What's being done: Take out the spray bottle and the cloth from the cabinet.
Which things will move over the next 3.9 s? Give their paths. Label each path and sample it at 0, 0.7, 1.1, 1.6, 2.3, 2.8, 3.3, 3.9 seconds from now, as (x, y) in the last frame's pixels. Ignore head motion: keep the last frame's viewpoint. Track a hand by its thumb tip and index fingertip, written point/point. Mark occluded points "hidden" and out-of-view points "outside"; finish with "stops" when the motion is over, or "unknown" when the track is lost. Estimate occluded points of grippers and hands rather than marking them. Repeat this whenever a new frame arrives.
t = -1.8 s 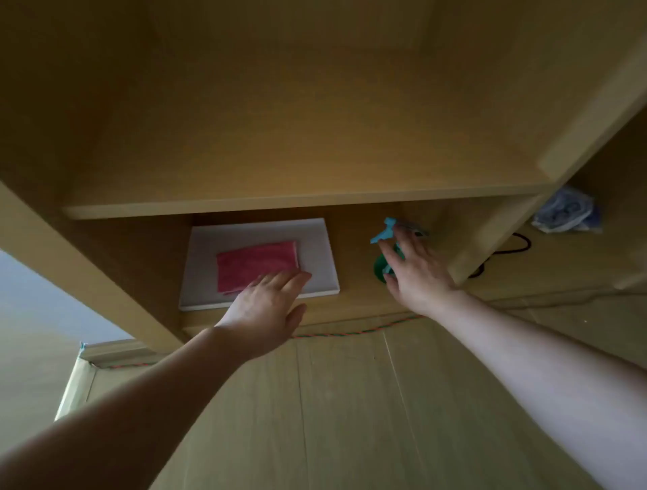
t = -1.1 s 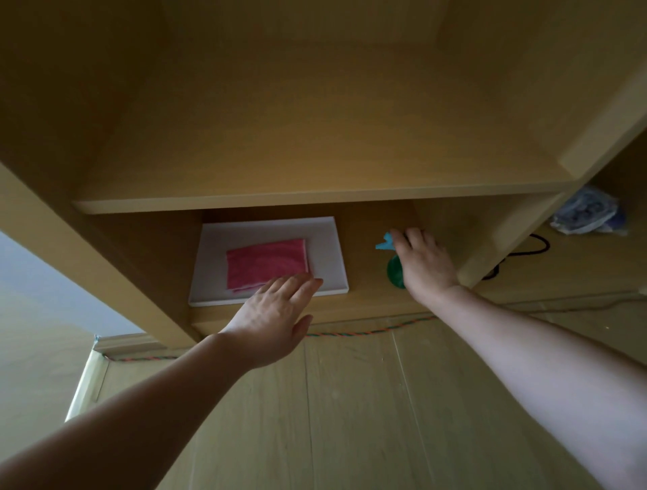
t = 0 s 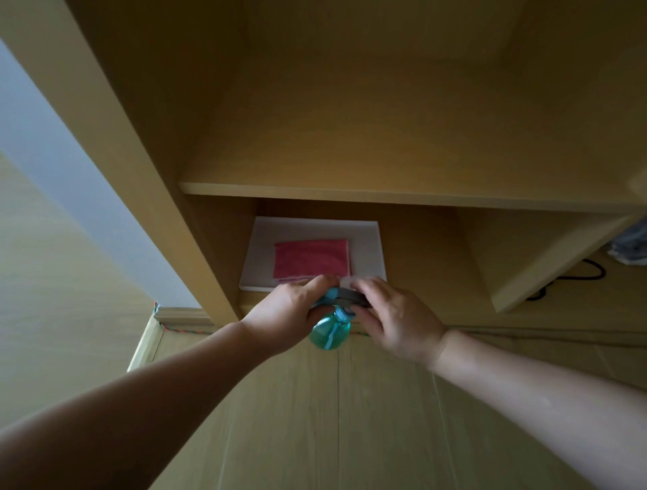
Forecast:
green spray bottle: (333, 323) (263, 334) (251, 340) (259, 337) (323, 333) (388, 227) hidden hidden
pink cloth: (311, 259) (311, 259) (310, 258) (301, 262) (328, 272) (390, 127) hidden hidden
left hand: (331, 305)/(334, 280) (276, 316)/(272, 304) (264, 321)/(261, 310) (273, 316)/(271, 308) (335, 314)/(341, 301) (388, 203)/(389, 184) unknown
right hand: (354, 306)/(349, 285) (322, 287)/(317, 267) (337, 273)/(325, 263) (338, 266)/(323, 253) (351, 244)/(331, 236) (426, 65)/(395, 44) unknown

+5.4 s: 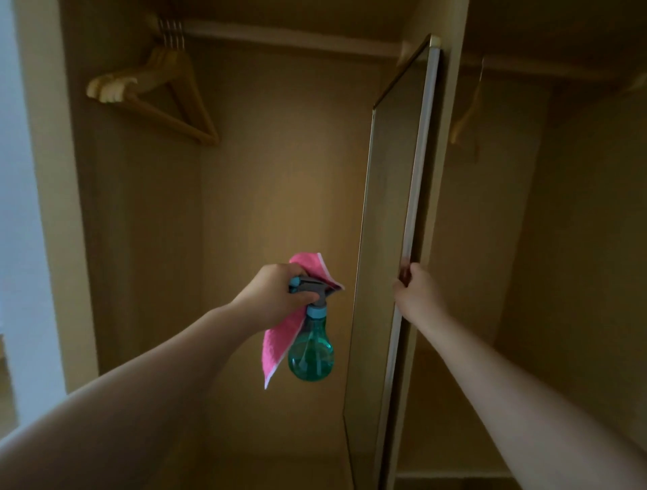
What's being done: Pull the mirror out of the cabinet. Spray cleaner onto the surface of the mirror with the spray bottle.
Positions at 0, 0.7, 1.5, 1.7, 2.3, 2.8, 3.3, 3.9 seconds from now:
green spray bottle: (312, 340) (274, 385) (332, 424) (343, 422) (391, 398) (404, 405) (423, 430) (453, 432)
pink cloth: (287, 325) (240, 361) (293, 396) (304, 394) (354, 376) (370, 379) (384, 396) (385, 396)
tall framed mirror: (386, 278) (400, 303) (435, 306) (438, 300) (429, 293) (416, 291) (450, 308) (450, 308)
left hand: (315, 294)/(314, 289) (282, 316)/(279, 312) (337, 345)/(338, 334) (349, 342)/(348, 333) (388, 332)/(390, 325) (395, 340)/(399, 337) (418, 355)/(413, 348) (406, 351)/(393, 344)
right hand: (393, 278)/(394, 272) (427, 315)/(430, 307) (483, 340)/(489, 319) (510, 335)/(518, 312) (532, 339)/(537, 282) (489, 295)/(486, 284) (441, 365)/(444, 366) (429, 376)/(464, 342)

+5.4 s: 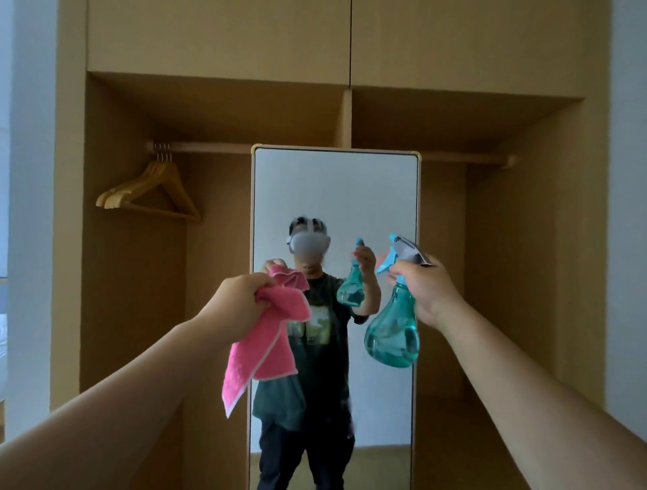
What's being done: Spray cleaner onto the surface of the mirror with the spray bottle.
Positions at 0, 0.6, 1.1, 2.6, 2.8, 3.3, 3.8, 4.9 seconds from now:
green spray bottle: (395, 315) (425, 285) (433, 294) (356, 301) (351, 314) (329, 378) (336, 408) (415, 428)
pink cloth: (265, 338) (270, 325) (268, 329) (198, 341) (197, 345) (195, 379) (197, 400) (260, 402)
left hand: (268, 296)/(278, 295) (273, 279)/(274, 284) (270, 284)/(273, 285) (201, 295)/(206, 291) (200, 298)/(204, 296) (198, 332)/(205, 328) (199, 351)/(205, 348) (265, 353)/(268, 353)
right hand: (385, 266)/(382, 256) (419, 235)/(416, 234) (426, 241)/(424, 242) (350, 251)/(337, 253) (344, 262)/(330, 256) (318, 319)/(306, 308) (321, 346)/(309, 341) (397, 357)/(390, 352)

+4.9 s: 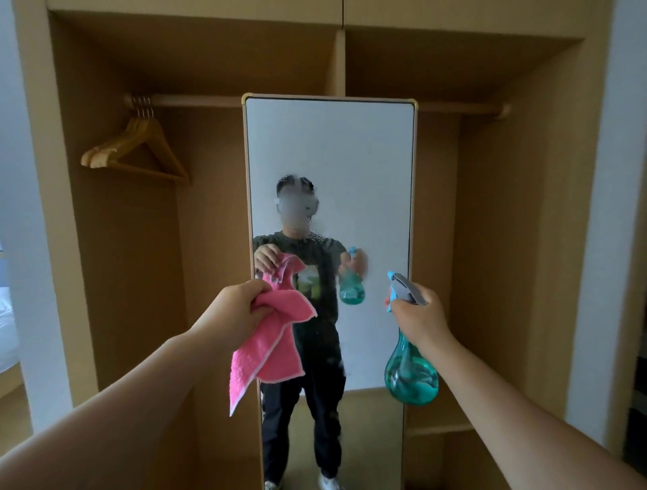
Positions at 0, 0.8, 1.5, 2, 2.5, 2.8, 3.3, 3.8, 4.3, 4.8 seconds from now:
green spray bottle: (410, 359) (441, 371) (437, 425) (446, 453) (406, 440) (395, 439) (357, 439) (351, 446) (343, 484) outside
pink cloth: (270, 343) (295, 346) (293, 394) (292, 406) (263, 408) (248, 411) (219, 425) (208, 432) (208, 465) outside
left hand: (271, 301)/(275, 301) (299, 307)/(303, 307) (297, 356)/(302, 354) (295, 367)/(301, 365) (266, 369)/(271, 368) (251, 371)/(257, 369) (219, 384)/(224, 380) (210, 390)/(215, 387) (210, 422)/(215, 420) (211, 453)/(217, 446)
right hand: (394, 300)/(388, 296) (419, 310)/(420, 295) (412, 363)/(417, 345) (418, 385)/(420, 373) (383, 381)/(379, 366) (372, 377)/(368, 378) (333, 381)/(325, 368) (328, 388)/(319, 378) (318, 425)/(308, 412) (311, 462)/(302, 451)

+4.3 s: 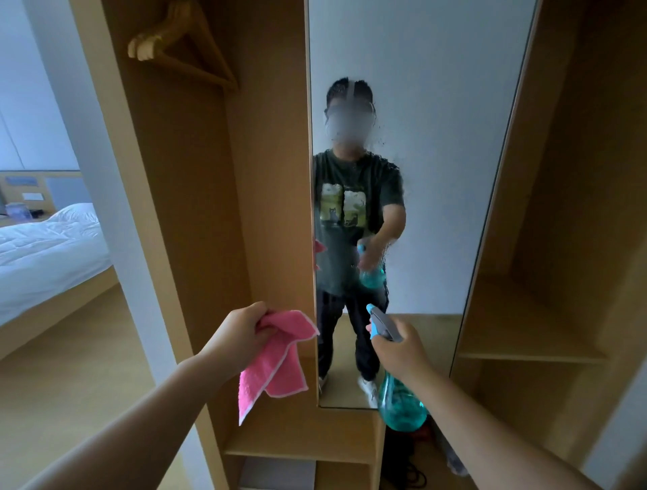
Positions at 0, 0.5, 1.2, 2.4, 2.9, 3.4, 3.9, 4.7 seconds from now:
green spray bottle: (400, 390) (393, 420) (421, 430) (489, 451) (482, 464) outside outside outside
pink cloth: (275, 358) (275, 379) (302, 379) (341, 380) (344, 391) (336, 417) (322, 422) (285, 428)
left hand: (275, 323)/(280, 322) (276, 349)/(281, 344) (304, 352)/(310, 349) (340, 352)/(347, 351) (343, 363)/(350, 362) (334, 391)/(342, 387) (319, 397)/(328, 391) (283, 401)/(290, 396)
right hand: (377, 337)/(367, 325) (367, 367)/(358, 358) (398, 373)/(392, 352) (469, 390)/(463, 383) (462, 404)/(455, 385) (460, 436)/(454, 421) (441, 438)/(435, 423) (393, 437)/(384, 420)

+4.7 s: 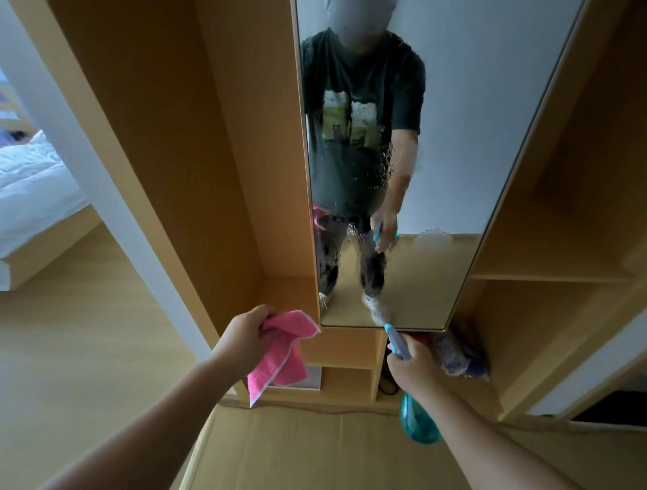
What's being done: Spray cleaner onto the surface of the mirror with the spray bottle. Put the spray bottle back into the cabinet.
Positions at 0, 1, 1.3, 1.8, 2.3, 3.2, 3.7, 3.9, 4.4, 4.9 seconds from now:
green spray bottle: (417, 408) (448, 358) (553, 322) (581, 289) (543, 269) (634, 213) (599, 217) (581, 226) (572, 230) (624, 204)
pink cloth: (280, 351) (330, 331) (424, 313) (494, 312) (470, 323) (581, 264) (567, 253) (566, 255) (561, 255) (590, 235)
left hand: (277, 325)/(285, 320) (331, 304)/(339, 300) (432, 281)/(437, 276) (538, 321)/(521, 266) (527, 325)/(529, 247) (616, 248)/(594, 211) (569, 229)/(572, 210) (565, 230)/(568, 211) (559, 231)/(561, 215) (598, 205)/(592, 186)
right hand: (395, 356)/(386, 340) (429, 312)/(425, 314) (515, 263)/(510, 258) (555, 230)/(534, 221) (525, 218)/(519, 194) (616, 207)/(618, 204) (583, 218)/(582, 211) (567, 226)/(566, 218) (560, 228)/(560, 224) (589, 227)/(591, 226)

